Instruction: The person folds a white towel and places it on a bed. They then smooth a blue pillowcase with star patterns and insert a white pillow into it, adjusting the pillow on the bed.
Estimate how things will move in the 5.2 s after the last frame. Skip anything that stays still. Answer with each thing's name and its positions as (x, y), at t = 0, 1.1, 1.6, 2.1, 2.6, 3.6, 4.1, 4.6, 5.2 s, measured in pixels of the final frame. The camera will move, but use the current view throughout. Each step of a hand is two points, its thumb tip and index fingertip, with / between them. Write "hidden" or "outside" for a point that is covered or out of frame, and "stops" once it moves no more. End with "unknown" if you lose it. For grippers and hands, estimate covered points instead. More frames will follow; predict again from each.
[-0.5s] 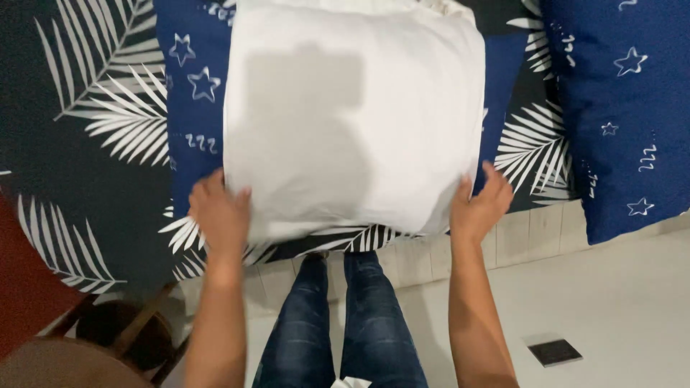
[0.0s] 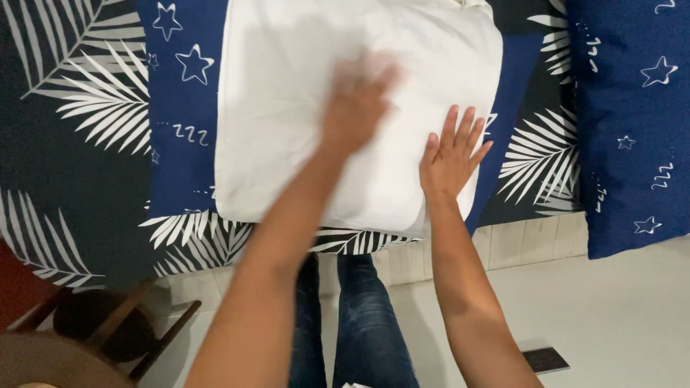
white towel: (356, 113) (356, 113) (356, 113) (356, 113) (356, 113) (356, 113) (340, 112) (332, 83) (333, 55)
left hand: (388, 107)/(394, 70) (449, 97)/(451, 64) (231, 23)/outside (323, 110)/(311, 76) (241, 115)/(222, 84) (267, 97)/(244, 57) (230, 197)/(223, 186) (172, 45)/(181, 32) (241, 122)/(210, 90)
right hand: (431, 133)/(456, 108) (437, 64)/(455, 32) (440, 64)/(455, 33) (446, 65)/(462, 34) (260, 177)/(259, 144) (416, 161)/(451, 144) (425, 212)/(447, 205) (492, 98)/(498, 78) (471, 142)/(505, 113)

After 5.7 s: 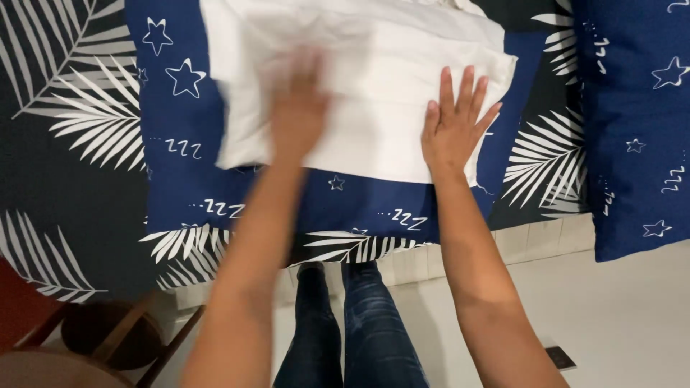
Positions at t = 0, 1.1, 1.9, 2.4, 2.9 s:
white towel: (358, 84) (358, 84) (358, 84) (358, 84) (342, 76)
left hand: (333, 95)/(320, 54) (457, 116)/(457, 80) (380, 136)/(372, 101) (237, 144)/(206, 118) (146, 104)/(159, 84)
right hand: (433, 100)/(445, 69) (431, 88)/(455, 59) (428, 89)/(450, 59) (432, 152)/(468, 131) (515, 152)/(526, 124)

